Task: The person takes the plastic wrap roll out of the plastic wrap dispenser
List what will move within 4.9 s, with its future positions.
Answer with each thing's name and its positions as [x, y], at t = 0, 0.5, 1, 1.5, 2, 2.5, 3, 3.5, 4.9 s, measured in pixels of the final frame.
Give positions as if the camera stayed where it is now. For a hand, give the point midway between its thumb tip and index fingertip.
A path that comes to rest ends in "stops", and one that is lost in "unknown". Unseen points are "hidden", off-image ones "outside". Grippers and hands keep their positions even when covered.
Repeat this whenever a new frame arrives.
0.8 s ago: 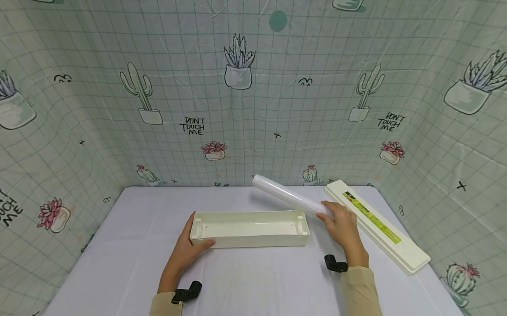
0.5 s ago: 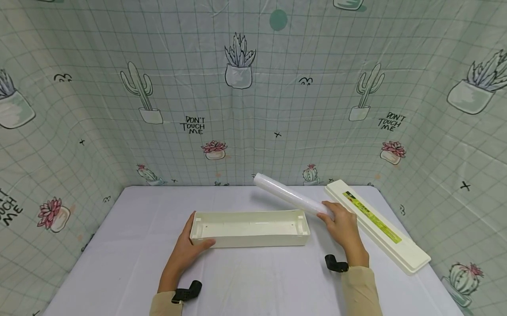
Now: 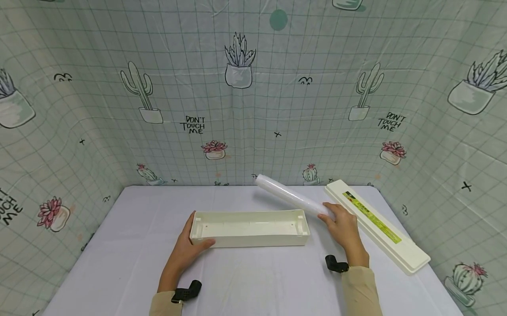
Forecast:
white plastic wrap roll: [297, 197] [299, 199] [302, 201] [305, 202] [307, 203] [309, 204] [310, 205] stops
right hand: [322, 208] [324, 209] [326, 211] [329, 211] [331, 212] [332, 213] [334, 213] stops

